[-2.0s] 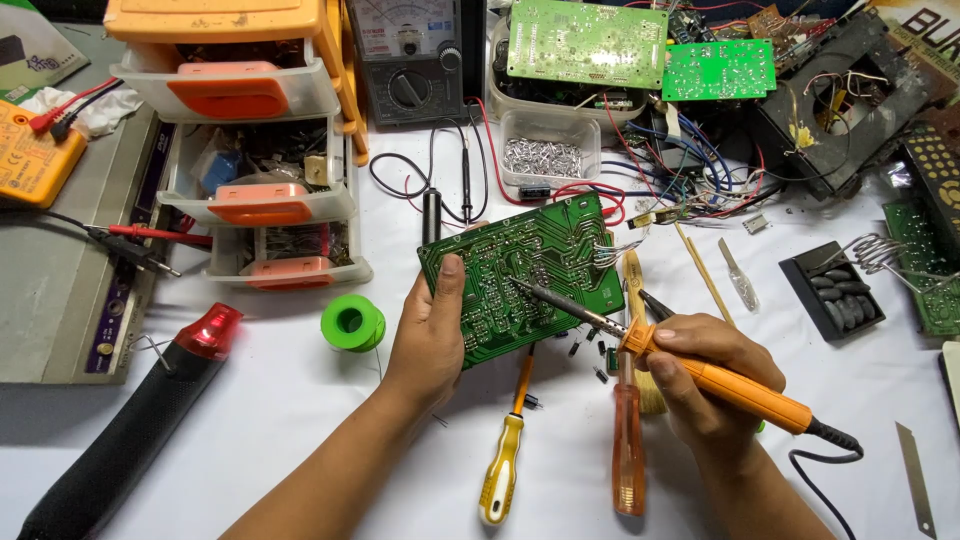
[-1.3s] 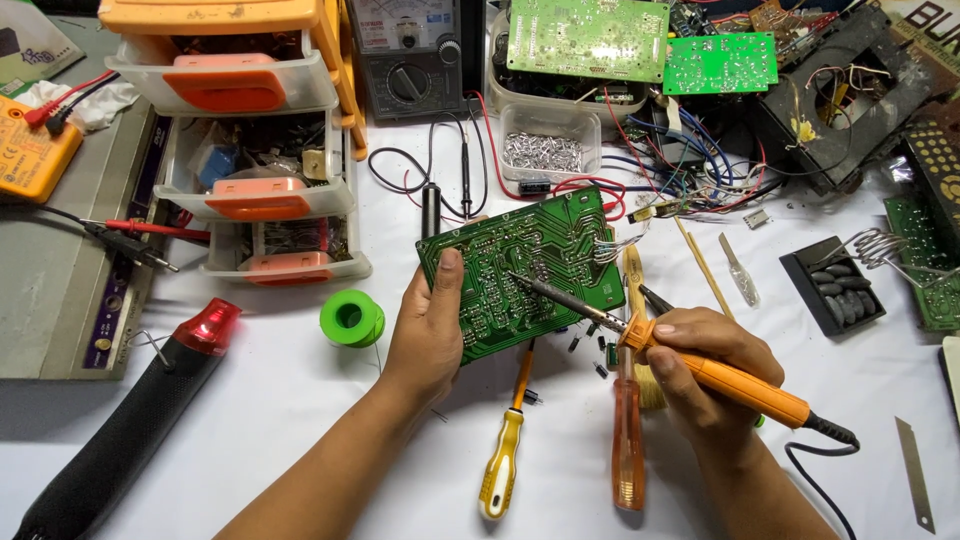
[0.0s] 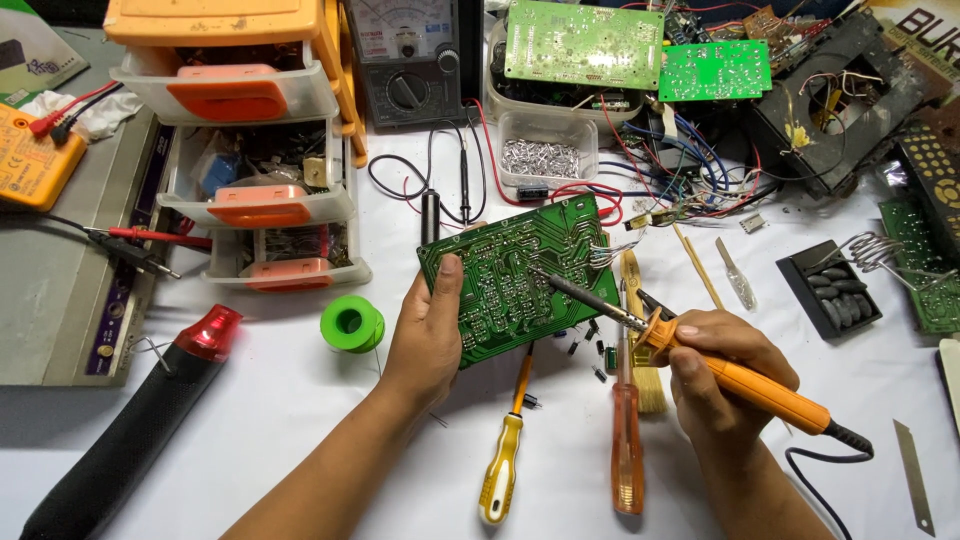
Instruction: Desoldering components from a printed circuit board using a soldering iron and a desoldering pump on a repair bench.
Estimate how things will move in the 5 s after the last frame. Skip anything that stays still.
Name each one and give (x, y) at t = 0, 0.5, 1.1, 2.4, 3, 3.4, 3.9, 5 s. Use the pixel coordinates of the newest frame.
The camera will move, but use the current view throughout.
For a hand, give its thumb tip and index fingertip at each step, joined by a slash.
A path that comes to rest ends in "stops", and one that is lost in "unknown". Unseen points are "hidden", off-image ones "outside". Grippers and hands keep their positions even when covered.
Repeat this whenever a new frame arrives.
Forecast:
orange soldering iron: (698, 355) (676, 361) (669, 359) (662, 352) (662, 352) (661, 352) (661, 352) (669, 350)
left hand: (451, 259)/(482, 229) (451, 259)/(463, 291) stops
right hand: (680, 348)/(684, 338) (658, 355)/(665, 341) (650, 353)/(656, 338) (649, 343)/(653, 335) stops

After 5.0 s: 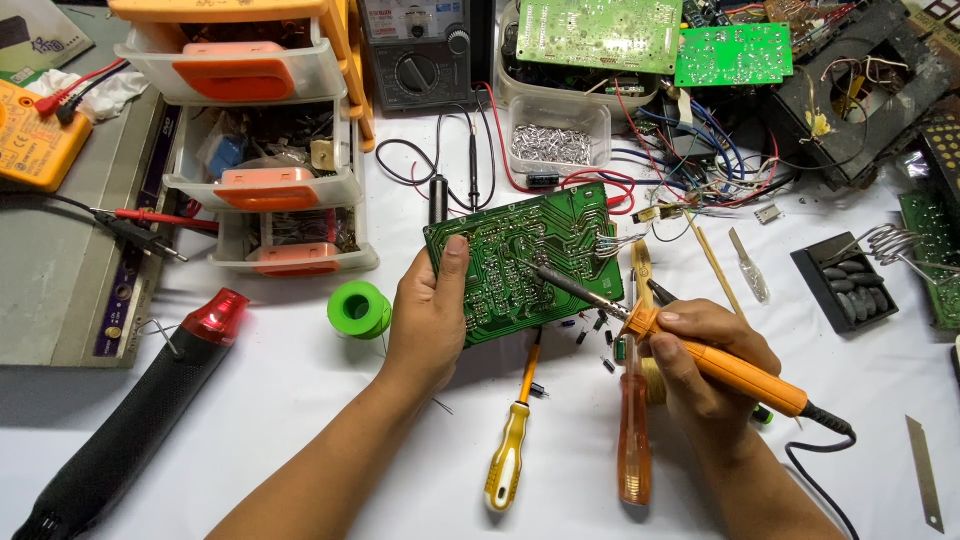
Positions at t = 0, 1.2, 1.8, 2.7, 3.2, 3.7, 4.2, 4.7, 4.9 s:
green and brown circuit board: (525, 266) (527, 266) (530, 268) (529, 265) (605, 315) (632, 348) (620, 336) (559, 269) (526, 254)
orange soldering iron: (681, 342) (679, 342) (682, 342) (771, 333) outside outside (948, 293) (945, 295) (936, 303)
left hand: (456, 243)/(465, 278) (456, 246)/(468, 278) (458, 244)/(469, 277) (467, 249)/(463, 289) (573, 366)/(601, 363) (611, 413)/(632, 413) (588, 390)/(615, 397) (480, 312)/(506, 268) (454, 277)/(470, 235)
right hand: (664, 335)/(670, 325) (661, 339)/(667, 325) (667, 336)/(674, 326) (774, 328)/(781, 325) outside outside outside/(959, 285) outside/(956, 288) outside/(950, 301)

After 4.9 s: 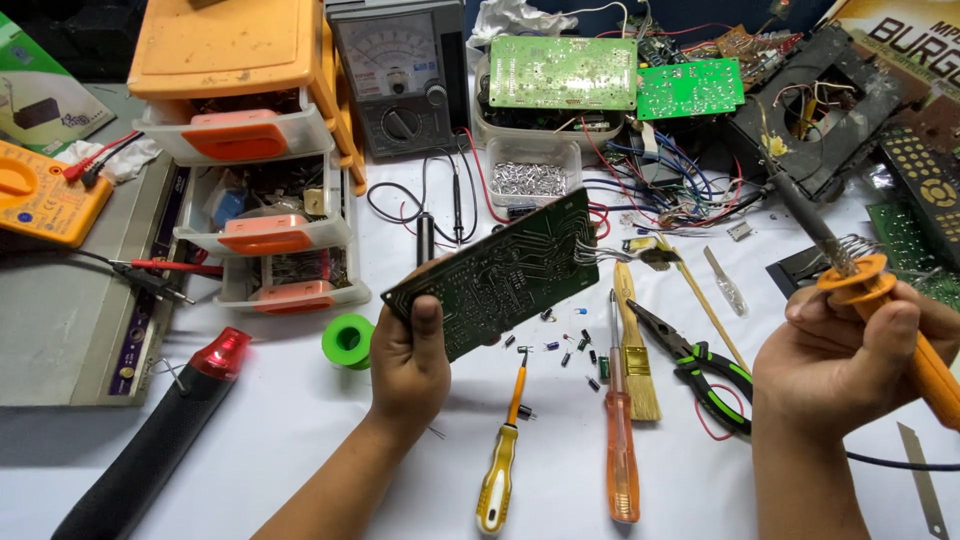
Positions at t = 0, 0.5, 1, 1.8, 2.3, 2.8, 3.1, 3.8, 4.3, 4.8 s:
green and brown circuit board: (495, 279) (499, 285) (502, 289) (503, 290) stops
orange soldering iron: (878, 305) (735, 355) (665, 371) (662, 372) (657, 371) stops
left hand: (427, 303)/(445, 265) (433, 279)/(453, 287) (438, 279)/(457, 285) stops
right hand: (900, 313)/(893, 303) (737, 362)/(751, 347) (655, 374)/(662, 357) (649, 372)/(654, 355) (643, 373)/(649, 356) stops

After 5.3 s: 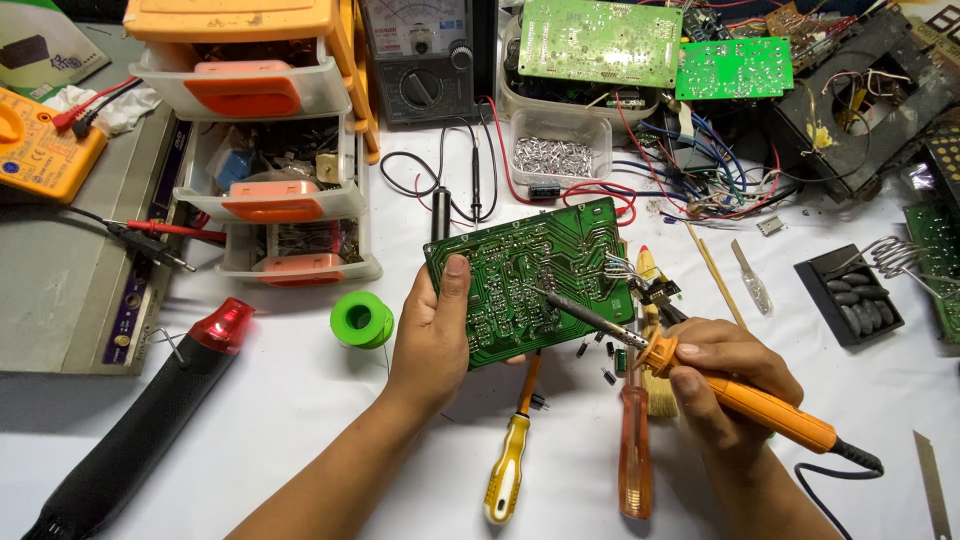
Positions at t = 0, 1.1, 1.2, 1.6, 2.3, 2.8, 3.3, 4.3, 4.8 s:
right hand: (681, 368)/(687, 354) (675, 370)/(678, 355) (669, 370)/(677, 355) (666, 370)/(673, 355) stops

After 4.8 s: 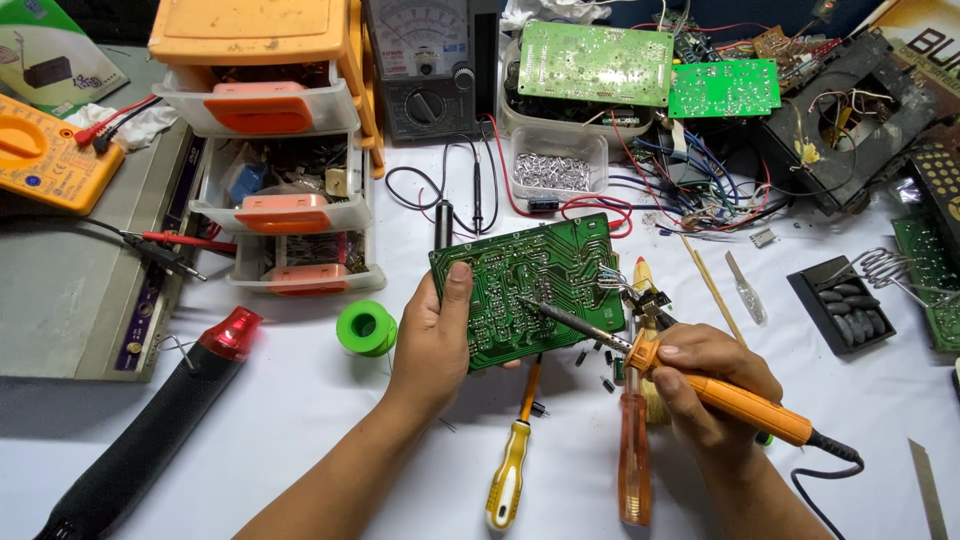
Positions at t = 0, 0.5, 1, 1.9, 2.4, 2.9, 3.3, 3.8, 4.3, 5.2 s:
green and brown circuit board: (528, 293) (528, 293) (529, 292) (530, 293) (529, 293) (528, 296) (528, 298) (527, 298) (522, 287) (499, 277)
orange soldering iron: (681, 372) (680, 371) (683, 371) (684, 371) (685, 373) (684, 374) (685, 375) (692, 376) (797, 353) outside
left hand: (462, 268)/(479, 286) (462, 267)/(484, 276) (458, 266)/(482, 276) (459, 265)/(483, 278) (461, 268)/(482, 276) (464, 272)/(487, 272) (463, 271)/(488, 274) (466, 272)/(493, 275) (452, 263)/(480, 265) (434, 259)/(451, 255)
right hand: (662, 369)/(668, 355) (662, 367)/(669, 353) (664, 369)/(672, 352) (666, 367)/(671, 353) (667, 371)/(670, 357) (666, 369)/(674, 358) (669, 373)/(672, 358) (675, 369)/(680, 355) (795, 351)/(801, 343) outside

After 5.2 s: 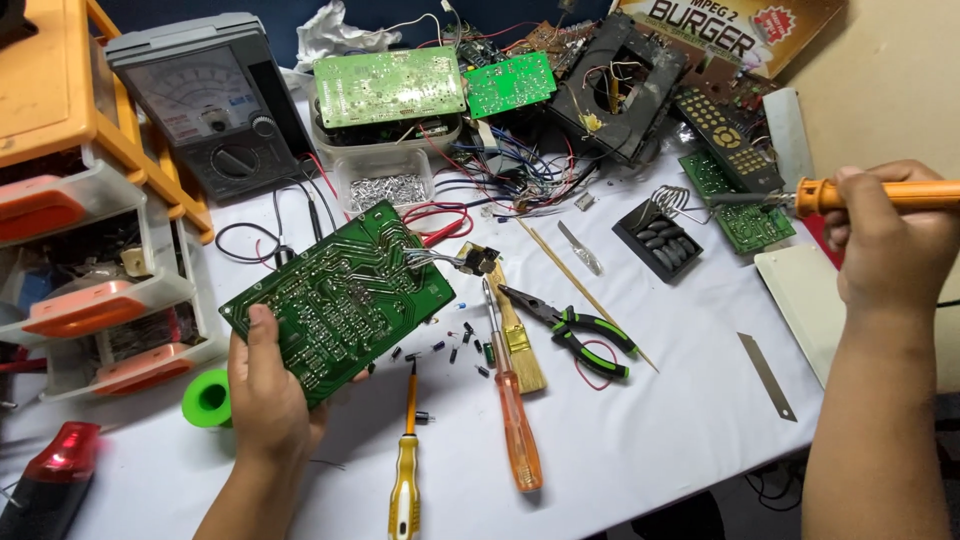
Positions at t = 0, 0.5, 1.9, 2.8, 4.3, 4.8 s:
green and brown circuit board: (339, 305) (338, 303) (344, 304) (335, 302) (411, 338) (419, 335)
orange soldering iron: (855, 197) (783, 201) (724, 217) stops
left hand: (258, 307)/(285, 298) (254, 307)/(292, 300) (267, 311)/(301, 303) (249, 302)/(290, 296) (380, 395)/(389, 383) (413, 400)/(400, 388)
right hand: (846, 168)/(857, 189) (769, 178)/(775, 196) (455, 311)/(448, 220) (450, 293)/(449, 244) (456, 322)/(456, 250) (482, 299)/(478, 271)

